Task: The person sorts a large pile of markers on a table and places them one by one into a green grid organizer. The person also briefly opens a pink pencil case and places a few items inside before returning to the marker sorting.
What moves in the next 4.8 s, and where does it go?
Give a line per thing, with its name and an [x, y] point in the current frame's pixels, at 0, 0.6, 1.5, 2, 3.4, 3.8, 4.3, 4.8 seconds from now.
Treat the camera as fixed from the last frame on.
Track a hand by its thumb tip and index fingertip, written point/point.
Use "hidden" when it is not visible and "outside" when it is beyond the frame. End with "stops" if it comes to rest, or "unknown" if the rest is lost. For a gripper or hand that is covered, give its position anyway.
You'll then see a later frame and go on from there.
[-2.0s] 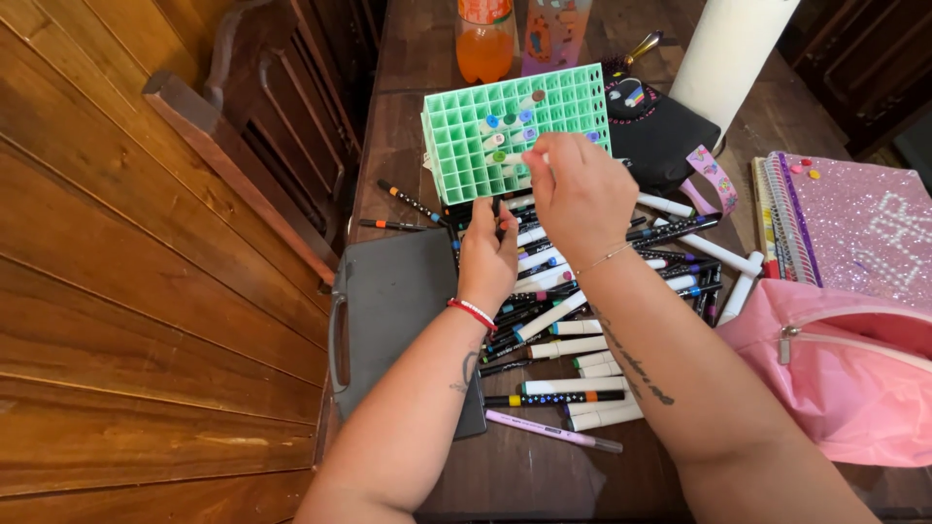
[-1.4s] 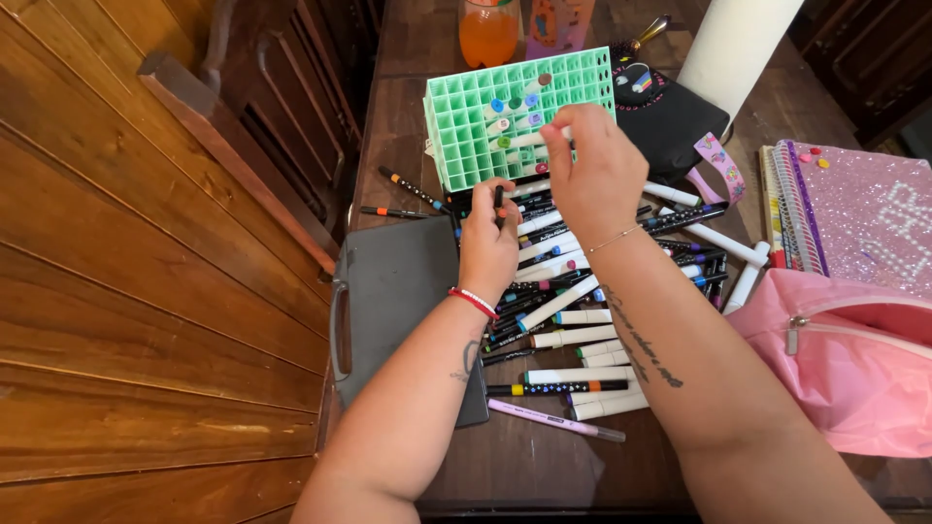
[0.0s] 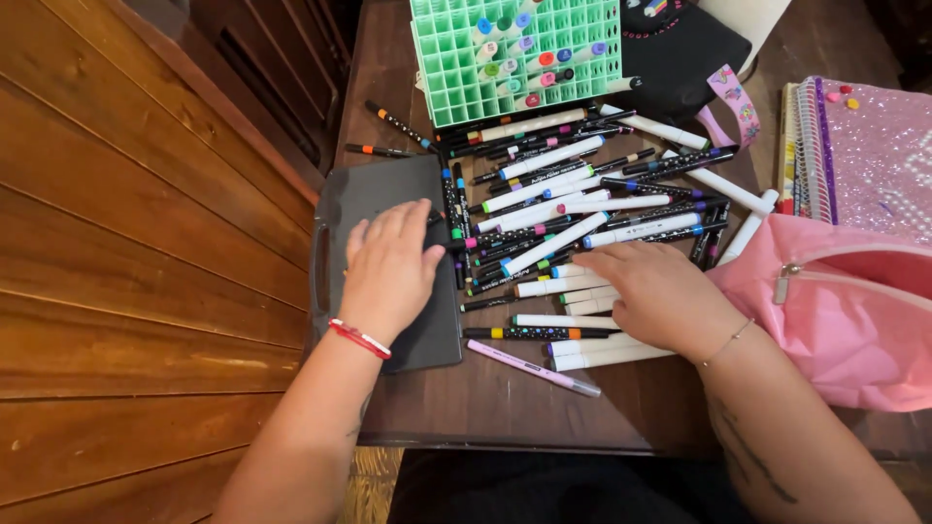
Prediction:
thin black marker: [433, 221] [434, 237] [470, 255] [547, 238] hidden hidden hidden hidden
white marker with brown cap: [561, 285] [561, 277] [594, 216] [603, 216] [600, 97] [586, 52] outside outside
white marker with green cap: [590, 294] [592, 286] [624, 243] [627, 244] [595, 172] [620, 91] outside [626, 6]
white marker with sky-blue cap: [577, 271] [579, 264] [610, 216] [614, 211] [574, 121] [498, 47] [452, 44] [484, 71]
white marker with pale grey cap: hidden hidden hidden [540, 214] hidden [470, 58] [438, 62] [470, 101]
left hand: [435, 252]/[422, 207] [423, 256]/[412, 250] [562, 273]/[548, 240] [525, 226]/[516, 194] [587, 190]/[527, 95] [521, 100]/[505, 69] [466, 60]/[470, 52] [478, 76]/[489, 75]
right hand: [623, 301]/[579, 261] [602, 290]/[585, 257] [592, 238]/[606, 210] [603, 232]/[612, 210] [574, 121]/[556, 105] [596, 14]/[597, 54] outside outside

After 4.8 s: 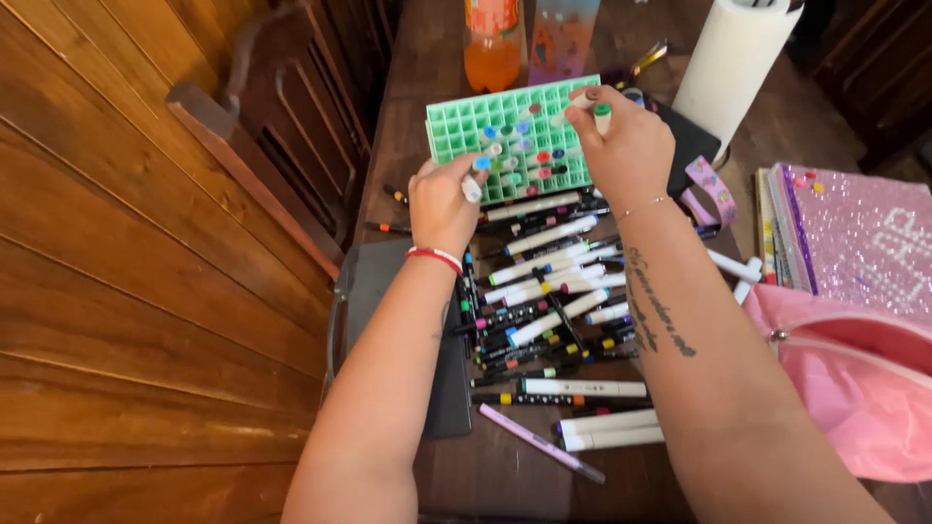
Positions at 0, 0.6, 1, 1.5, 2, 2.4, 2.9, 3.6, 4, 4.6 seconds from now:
white marker with brown cap: [580, 102] [562, 122] stops
white marker with green cap: [601, 119] [657, 95] [616, 80] [618, 72] [607, 83] stops
white marker with pale grey cap: [472, 189] [477, 167] stops
white marker with pale mint cap: hidden hidden hidden hidden hidden hidden [562, 228] [579, 211] [569, 183] hidden
white marker with magenta cap: hidden hidden hidden hidden hidden hidden [583, 299] [624, 290] [691, 277] [718, 276]
white marker with turquoise cap: hidden hidden hidden hidden hidden hidden hidden [574, 288] [621, 256] [647, 248]
left hand: [478, 171]/[488, 169] [499, 161]/[480, 137] [480, 167]/[479, 154] [546, 191]/[559, 173] [595, 173]/[593, 178] [530, 262]/[532, 259] [565, 283]/[557, 264] [576, 235]/[574, 215] [588, 181]/[587, 173] [581, 190]/[584, 179]
right hand: [572, 106]/[576, 106] [634, 45]/[644, 62] [602, 57]/[615, 79] [614, 67]/[619, 49] [656, 182]/[685, 137] [606, 300]/[596, 277] [606, 303]/[593, 288] [630, 285]/[621, 270] [704, 271]/[688, 255] [726, 267]/[717, 249]

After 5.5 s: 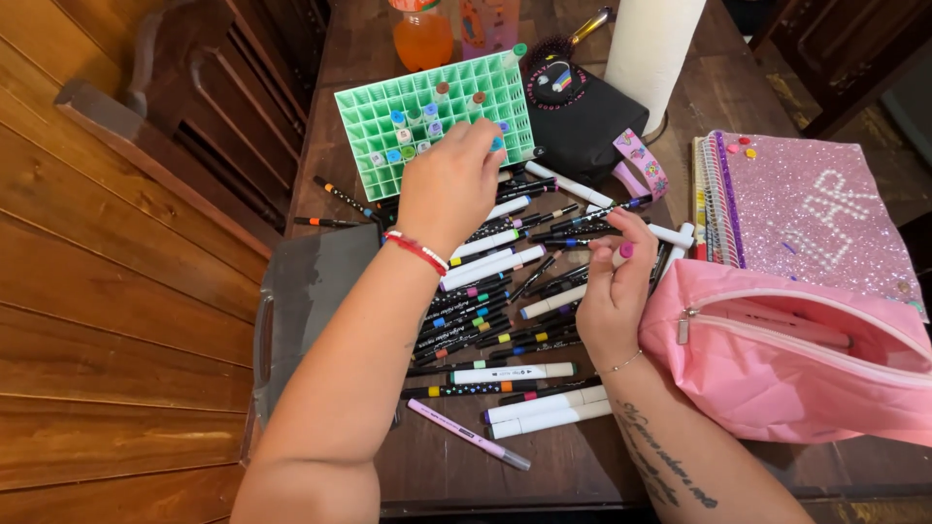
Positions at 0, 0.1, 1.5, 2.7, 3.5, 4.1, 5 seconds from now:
white marker with magenta cap: [623, 253] [623, 254] hidden [488, 164] stops
white marker with turquoise cap: [497, 144] [498, 141] hidden [473, 168] stops
white marker with light blue cap: [561, 300] [561, 300] [561, 300] [568, 291] [572, 292] [569, 290] [507, 162]
white marker with dark grey cap: [550, 418] [550, 418] [550, 418] [550, 418] [573, 382] [446, 225] [422, 228]
white marker with violet cap: [545, 405] [545, 405] [545, 405] [545, 405] [502, 307] [467, 228] [443, 228]
white marker with teal-green cap: [513, 373] [513, 373] [513, 373] [538, 353] [516, 374] [439, 260] [426, 259]
left hand: [502, 151]/[496, 137] [504, 149]/[500, 135] [490, 157]/[504, 142] [528, 366]/[524, 345] [525, 384]/[528, 368] [440, 250]/[440, 232] [436, 239]/[421, 231]
right hand: [611, 247]/[613, 215] [610, 248]/[612, 215] [546, 272]/[548, 233] [544, 304]/[533, 299] [544, 313]/[529, 302] [539, 316]/[532, 303] [526, 169]/[510, 153]

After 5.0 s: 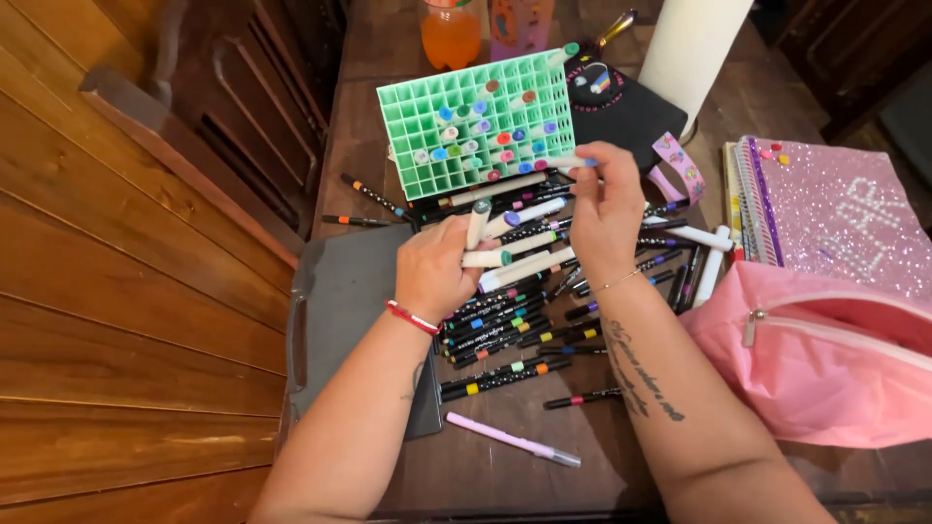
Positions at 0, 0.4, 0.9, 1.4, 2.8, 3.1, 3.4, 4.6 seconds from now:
white marker with dark grey cap: [476, 227] [495, 231] [613, 144] [595, 151] [579, 155] stops
white marker with violet cap: [498, 227] [494, 223] [490, 219] [423, 219] hidden [446, 172] stops
white marker with teal-green cap: [484, 259] [489, 263] [486, 251] [439, 226] [431, 169] [382, 151] [411, 176] [409, 162]
pair of white markers with blue and purple caps: [526, 268] [526, 268] [526, 268] [526, 268] [502, 278] [498, 273] [495, 273] [521, 73]
left hand: [495, 239]/[478, 230] [495, 249]/[489, 234] [490, 240]/[480, 226] [448, 216]/[434, 211] [449, 163]/[432, 165] [392, 131]/[396, 143] [425, 173]/[411, 164] [412, 188]/[401, 171]
right hand: [592, 169]/[578, 152] [496, 227]/[494, 209] [641, 142]/[652, 127] [607, 151]/[611, 137] [523, 283]/[514, 267] [522, 276]/[502, 261] [515, 280]/[509, 266] [513, 92]/[508, 94]

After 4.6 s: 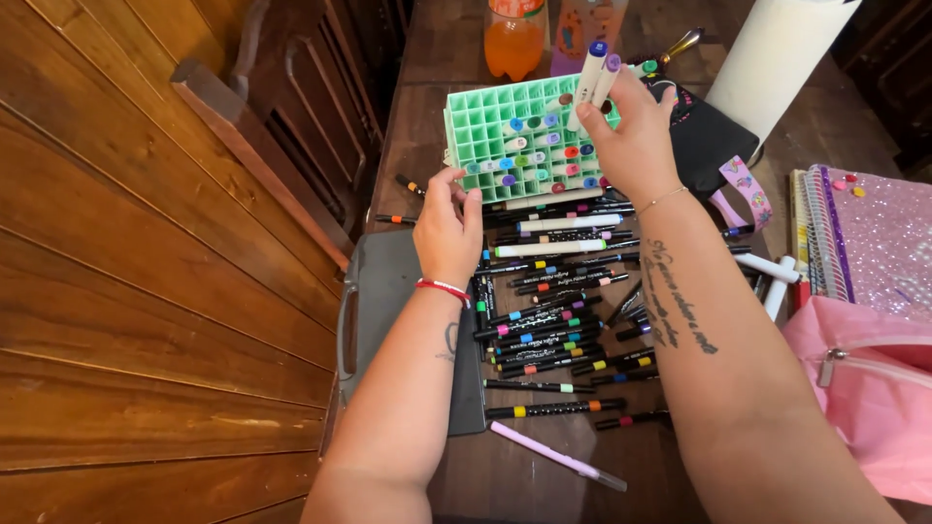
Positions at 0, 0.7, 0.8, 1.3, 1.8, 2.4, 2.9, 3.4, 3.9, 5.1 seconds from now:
pair of white markers with blue and purple caps: [594, 86] [602, 112] [602, 122] [589, 130] stops
white marker with lime cap: [550, 247] [550, 247] [550, 247] [550, 247] [552, 244] [516, 233] [452, 142] [464, 164] [470, 144] [484, 132]
white marker with blue cap: [571, 223] [571, 223] [571, 223] [571, 223] [556, 225] [616, 182] [710, 113] [670, 115] [611, 143] [611, 143]
white marker with dark green cap: [661, 204] [661, 204] [661, 204] [661, 204] [661, 204] [661, 204] [661, 204] [661, 204] [661, 204] [736, 138]
white marker with orange cap: [550, 198] [550, 198] [550, 198] [550, 198] [550, 198] [550, 198] [550, 198] [550, 198] [550, 198] [585, 206]
left hand: [473, 193]/[462, 175] [473, 192]/[463, 174] [474, 192]/[463, 174] [530, 228]/[528, 230] [542, 241]/[533, 237] [476, 188]/[485, 216] [459, 186]/[438, 151] [461, 184]/[450, 184] [476, 147]/[467, 138] [572, 205]/[570, 204]
right hand: [584, 104]/[578, 106] [591, 121]/[614, 135] [588, 128]/[593, 115] [604, 148]/[627, 132] [562, 227]/[560, 216] [559, 234]/[561, 228] [722, 113]/[716, 97] [681, 110]/[676, 103] [676, 162]/[673, 132] [765, 141]/[751, 122]

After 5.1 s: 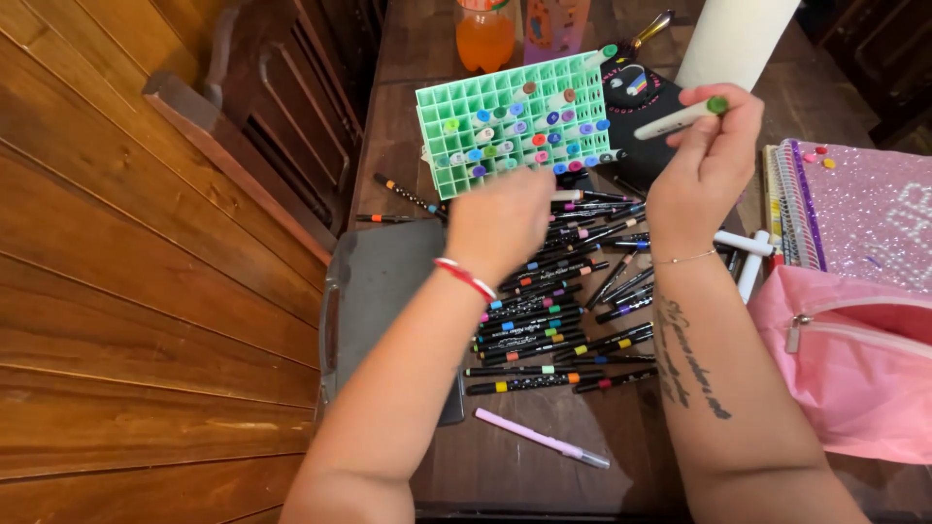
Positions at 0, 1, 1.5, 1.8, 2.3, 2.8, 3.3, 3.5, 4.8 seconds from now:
white marker with dark green cap: [680, 118] [613, 141] [613, 146] [591, 145] stops
white marker with orange cap: [553, 195] [530, 213] [472, 184] [462, 196] [454, 205] [459, 191] stops
plain white marker: [734, 240] [734, 240] [734, 240] [734, 240] [724, 241] [588, 177] [557, 174] [544, 178] [546, 178]
pink pen with grey cap: [542, 438] [542, 438] [542, 438] [542, 438] [542, 438] [542, 438] [542, 438] [542, 438] [599, 372]
left hand: [536, 194]/[535, 194] [521, 215]/[527, 202] [471, 191]/[473, 182] [466, 197]/[468, 186] [452, 206]/[453, 193] [461, 205]/[449, 174] [467, 212]/[460, 184] [466, 212]/[462, 184] [582, 367]/[577, 369]
right hand: [710, 119]/[694, 102] [648, 142]/[624, 130] [645, 153]/[625, 139] [647, 178]/[648, 139] [650, 221]/[652, 217] [624, 183]/[612, 163] [600, 179]/[587, 165] [582, 182]/[566, 167] [626, 377]/[620, 358]

